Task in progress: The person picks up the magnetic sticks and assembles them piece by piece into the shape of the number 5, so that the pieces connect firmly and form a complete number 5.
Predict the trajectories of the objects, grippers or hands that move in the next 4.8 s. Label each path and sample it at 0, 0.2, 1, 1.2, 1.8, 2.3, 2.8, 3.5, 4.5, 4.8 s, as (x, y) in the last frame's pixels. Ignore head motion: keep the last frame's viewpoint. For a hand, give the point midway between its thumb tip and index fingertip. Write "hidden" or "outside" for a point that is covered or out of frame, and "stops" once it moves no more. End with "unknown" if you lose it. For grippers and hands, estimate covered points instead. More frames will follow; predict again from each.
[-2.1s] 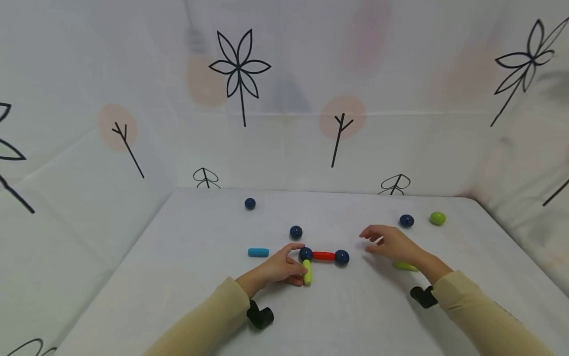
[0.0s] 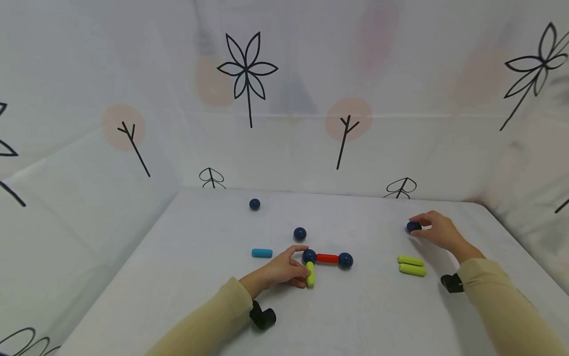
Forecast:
dark blue magnetic ball: (413, 227) (414, 232) (403, 239) (396, 242) (375, 254) (361, 262) (349, 267) (328, 281) (316, 291) (316, 291)
right hand: (421, 229) (421, 234) (409, 242) (403, 246) (383, 257) (368, 265) (357, 270) (334, 283) (323, 293) (331, 290)

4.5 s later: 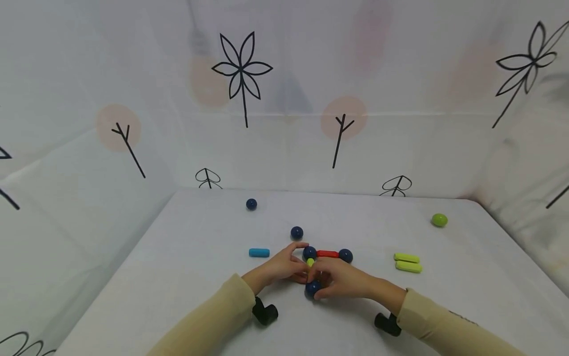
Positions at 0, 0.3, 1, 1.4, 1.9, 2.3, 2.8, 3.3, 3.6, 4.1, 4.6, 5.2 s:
lime green magnetic stick: (409, 267) (409, 267) (409, 267) (409, 267) (409, 267) (409, 267) (409, 267) (408, 266) (409, 266) (402, 272) (387, 274) (367, 275)
right hand: (320, 291) (328, 288) (353, 280) (365, 278) (379, 274) (390, 271) (405, 268) (412, 268) (414, 270) (409, 274) (394, 275) (372, 275)

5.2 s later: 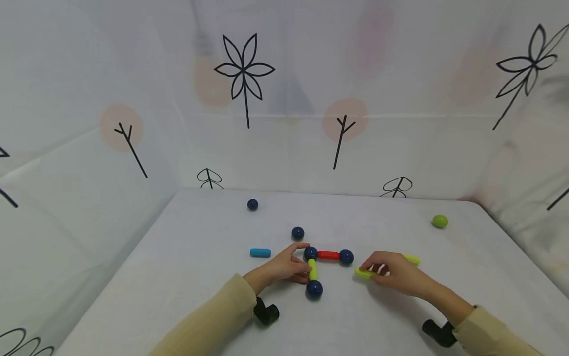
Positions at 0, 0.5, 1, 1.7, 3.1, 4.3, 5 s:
lime green magnetic stick: (368, 275) (354, 276) (341, 283) (333, 291) stops
right hand: (373, 276) (360, 277) (348, 284) (341, 292) (336, 269) (321, 238) (310, 231)

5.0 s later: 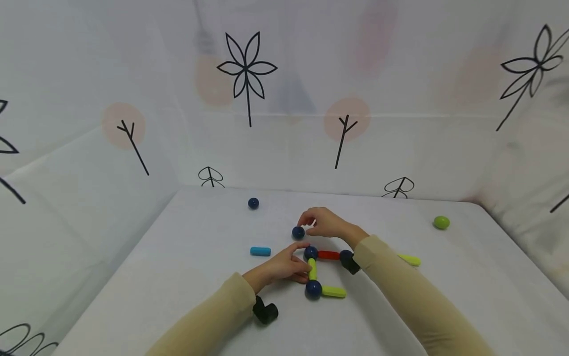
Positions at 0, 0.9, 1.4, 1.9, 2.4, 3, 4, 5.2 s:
lime green magnetic stick: (333, 292) (333, 292) (333, 292) (333, 292) (333, 292) (333, 292) (336, 288) (332, 280)
dark blue magnetic ball: (298, 232) (301, 235) (307, 235) (312, 237) (319, 246) (325, 258) (341, 269) (351, 281)
left hand: (319, 258) (318, 258) (318, 257) (320, 258) (318, 259) (322, 279) (326, 285) (323, 277)
right hand: (311, 230) (309, 237) (313, 237) (320, 239) (326, 247) (333, 260) (349, 272) (360, 282)

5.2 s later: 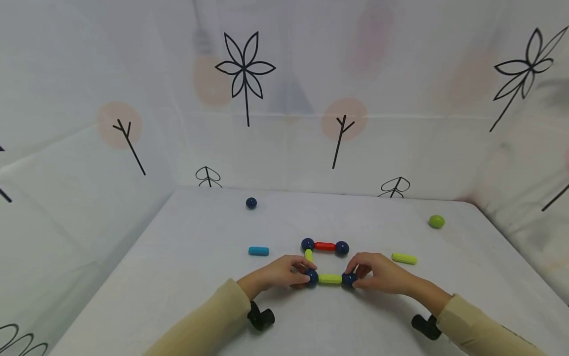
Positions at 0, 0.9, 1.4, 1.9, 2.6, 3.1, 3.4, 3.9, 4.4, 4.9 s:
lime green magnetic stick: (405, 258) hidden hidden (405, 260) (404, 258) (398, 265) (393, 267) (381, 274) (371, 282) (365, 290)
right hand: (358, 280) (378, 269) (395, 265) (406, 262) (410, 260) (406, 266) (401, 266) (386, 272) (377, 278) (371, 285)

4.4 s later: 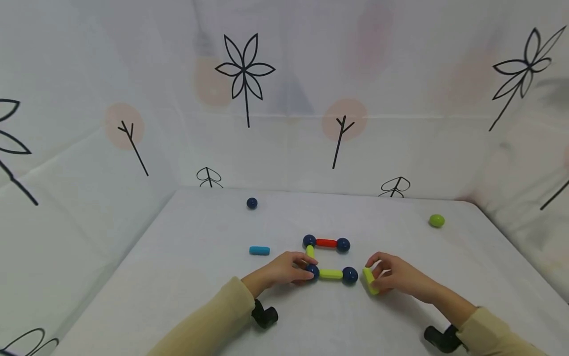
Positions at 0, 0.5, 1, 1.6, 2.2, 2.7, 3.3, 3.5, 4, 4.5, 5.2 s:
lime green magnetic stick: (371, 281) (365, 289) (356, 295) stops
right hand: (377, 277) (370, 284) (363, 284) (360, 283) (368, 280) (378, 274) (395, 263) (399, 260) (411, 253) (420, 247) (435, 232)

